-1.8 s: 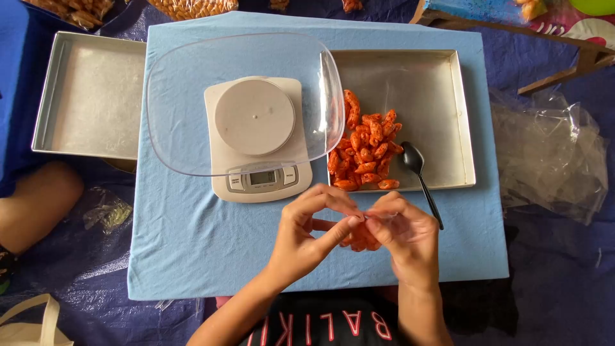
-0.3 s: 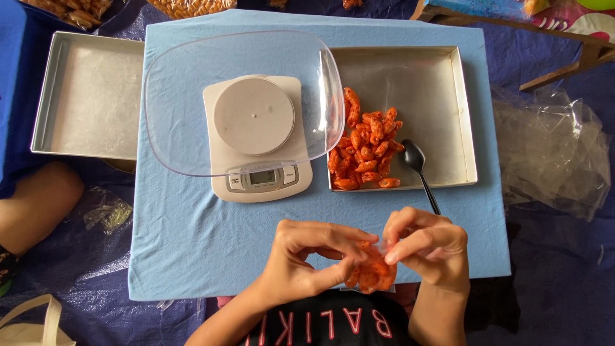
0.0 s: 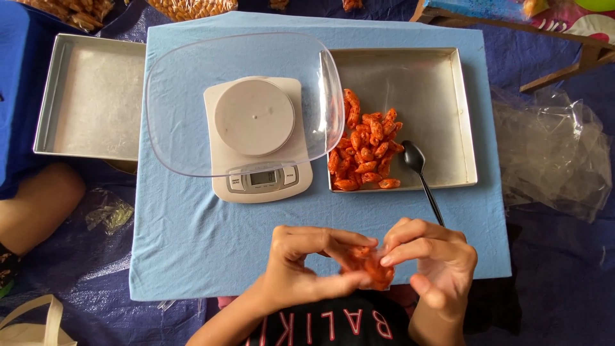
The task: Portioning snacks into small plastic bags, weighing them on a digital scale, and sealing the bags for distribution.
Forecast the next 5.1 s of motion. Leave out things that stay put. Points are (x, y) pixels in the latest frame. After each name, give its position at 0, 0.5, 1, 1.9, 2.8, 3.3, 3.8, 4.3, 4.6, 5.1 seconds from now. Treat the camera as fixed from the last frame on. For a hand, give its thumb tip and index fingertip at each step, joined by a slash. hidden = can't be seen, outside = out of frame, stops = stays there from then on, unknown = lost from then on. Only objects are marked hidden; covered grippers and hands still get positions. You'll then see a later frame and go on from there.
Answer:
small clear bag of orange snacks: (370, 268) (367, 267) (365, 255) (426, 81) stops
small clear bag of orange snacks: hidden hidden hidden hidden hidden (74, 140) (74, 140) (85, 141) (95, 144) (107, 94)
black plastic spoon: (422, 178) (422, 178) (422, 178) (422, 178) (444, 173) (483, 179) stops
left hand: (370, 283)/(360, 268) (351, 269)/(329, 247) (342, 253)/(347, 230) (304, 246)/(318, 239) (238, 213)/(212, 198) (240, 214)/(203, 186) (120, 186)/(84, 162) (89, 155)/(67, 139) (94, 158)/(83, 139) (100, 98)/(138, 71)
right hand: (412, 277)/(387, 264) (391, 259)/(422, 236) (360, 276)/(363, 240) (455, 125)/(489, 97) (460, 200)/(455, 179) (474, 195)/(501, 186) (464, 197)/(509, 178) stops

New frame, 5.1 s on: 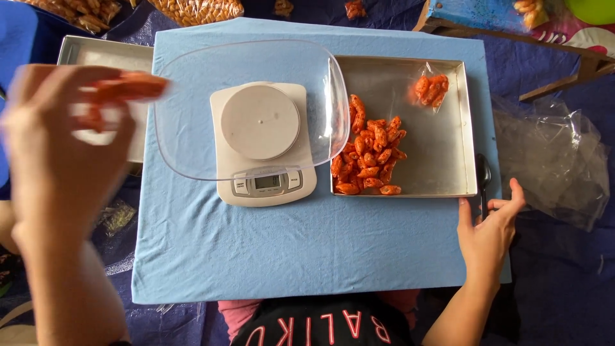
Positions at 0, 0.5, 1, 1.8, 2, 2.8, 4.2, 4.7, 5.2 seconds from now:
small clear bag of orange snacks: (120, 96) (260, 109) (260, 112) (260, 112) (260, 112) (262, 132) (424, 182) (443, 180) (416, 192)
black plastic spoon: (483, 186) (482, 186) (482, 185) (483, 186) (482, 185) (516, 190) (470, 163) (489, 159) (452, 166)
left hand: (112, 100)/(150, 74) (258, 147)/(258, 98) (247, 158)/(237, 92) (241, 163)/(243, 94) (250, 162)/(259, 94) (259, 160)/(285, 123) (333, 262)/(332, 202) (321, 256)/(320, 208) (343, 266)/(340, 209)
right hand: (463, 202)/(512, 183) (461, 201)/(509, 181) (462, 201)/(509, 181) (462, 200)/(508, 180) (462, 200)/(507, 180) (496, 207)/(540, 191) (428, 199)/(454, 188) (449, 189)/(474, 180) (418, 214)/(439, 195)

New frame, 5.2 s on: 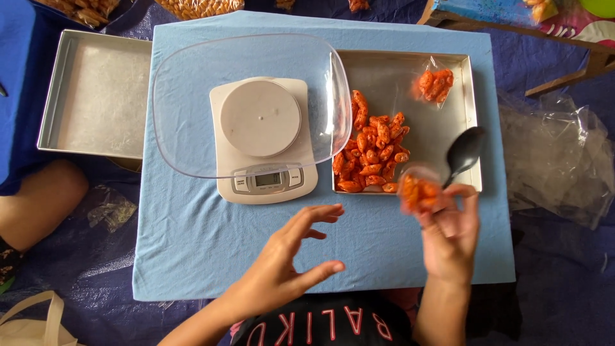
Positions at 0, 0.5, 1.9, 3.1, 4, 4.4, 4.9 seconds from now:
small clear bag of orange snacks: (420, 191) (348, 224) (347, 227) (353, 233) (349, 237) (349, 235) (348, 231)
black plastic spoon: (457, 165) (410, 192) (413, 195) (449, 211) (454, 248) (431, 225) (420, 208)
single orange snack piece: hidden hidden hidden (363, 215) (358, 226) (362, 219) (349, 204)
left hand: (344, 268)/(342, 210) (351, 245)/(340, 212) (356, 248)/(355, 208) (359, 252)/(365, 215) (356, 246)/(364, 225) (363, 243)/(365, 241) (362, 232)/(357, 239)
right hand: (421, 214)/(444, 194) (386, 244)/(406, 223) (362, 240)/(397, 232) (472, 250)/(438, 204) (508, 272)/(497, 259) (465, 214)/(453, 225) (457, 198)/(444, 209)

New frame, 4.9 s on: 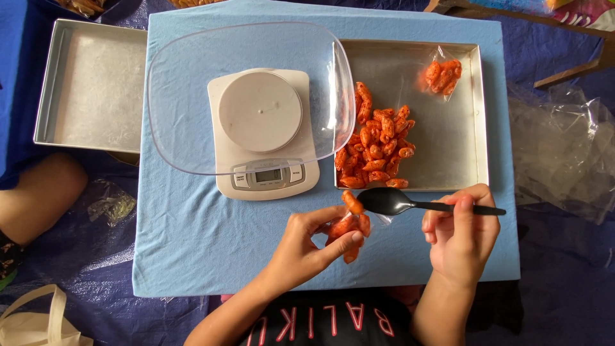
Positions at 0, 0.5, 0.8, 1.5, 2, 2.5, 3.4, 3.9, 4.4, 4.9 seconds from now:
small clear bag of orange snacks: (352, 231) (352, 212) (291, 200) (262, 197) (263, 200) (264, 201) (264, 199) (298, 204) (330, 221) (350, 235)
black plastic spoon: (426, 206) (443, 191) (424, 208) (332, 236) (335, 218) (327, 219) (329, 226) (396, 184) (468, 216) (403, 229)
single orange snack piece: (353, 202) (325, 184) (325, 184) (325, 184) (329, 185) (332, 186) (327, 190) hidden hidden hidden
left hand: (365, 232)/(361, 238) (364, 228)/(363, 192) (294, 208)/(286, 180) (262, 202)/(255, 188) (264, 204)/(257, 194) (267, 207)/(258, 197) (266, 207)/(257, 191) (308, 220)/(301, 188) (338, 252)/(332, 210) (359, 274)/(351, 227)
right hand: (466, 196)/(451, 207) (483, 205)/(467, 201) (451, 210)/(436, 209) (322, 255)/(318, 251) (335, 237)/(335, 231) (317, 239)/(318, 235) (333, 247)/(321, 249) (410, 211)/(400, 204) (518, 253)/(477, 236) (352, 252)/(364, 216)

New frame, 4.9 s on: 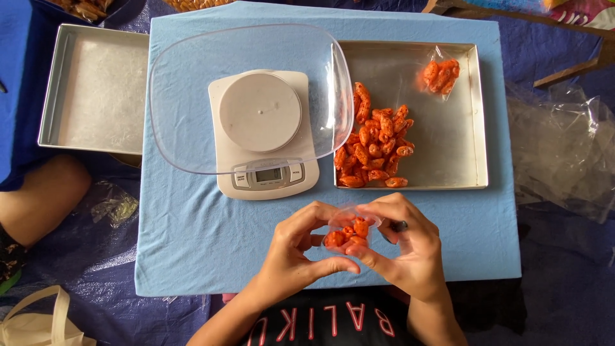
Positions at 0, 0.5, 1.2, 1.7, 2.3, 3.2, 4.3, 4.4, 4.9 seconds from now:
small clear bag of orange snacks: (348, 233) (340, 235) (334, 234) (339, 231) (340, 232) (341, 238) (338, 234) stops
black plastic spoon: (400, 226) (387, 245) (388, 239) (400, 257) (420, 248) (400, 234) (402, 237) stops
left hand: (356, 271)/(349, 224) (355, 248)/(349, 227) (351, 244)/(343, 224) (354, 252)/(352, 214) (353, 248)/(353, 213) (347, 240)/(355, 226) (353, 241)/(354, 219) (351, 237)/(356, 222) (354, 238)/(358, 211)
right hand: (350, 249)/(362, 213) (347, 239)/(349, 226) (342, 237)/(342, 218) (346, 248)/(354, 222) (367, 250)/(374, 222) (355, 229)/(360, 231) (357, 223)/(360, 220) (357, 226)/(363, 224) (359, 224)/(358, 212)

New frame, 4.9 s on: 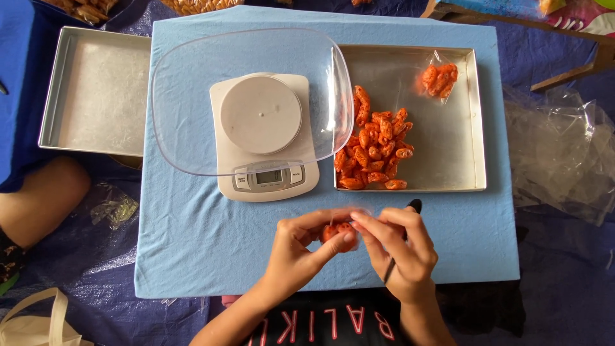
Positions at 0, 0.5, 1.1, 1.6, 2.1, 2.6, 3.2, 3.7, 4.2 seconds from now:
small clear bag of orange snacks: (340, 234) (336, 240) (305, 214) (316, 220) (343, 246) (348, 248) (358, 276) (359, 278) (357, 261)
black plastic spoon: (403, 240) (408, 239) (436, 281) (450, 308) (446, 283) (424, 249) (428, 259) (429, 265) (419, 257)
left hand: (355, 239)/(358, 212) (350, 242)/(356, 225) (307, 212)/(312, 200) (323, 218)/(325, 203) (358, 247)/(353, 227) (345, 251)/(355, 223) (345, 278)/(357, 266) (335, 307)/(349, 302) (355, 293)/(347, 282)
right hand: (359, 225)/(358, 213) (358, 222)/(361, 219) (389, 274)/(390, 273) (438, 309)/(449, 314) (390, 264)/(393, 239) (368, 233)/(371, 237) (395, 270)/(379, 267) (391, 277)/(376, 283) (358, 278)/(375, 242)

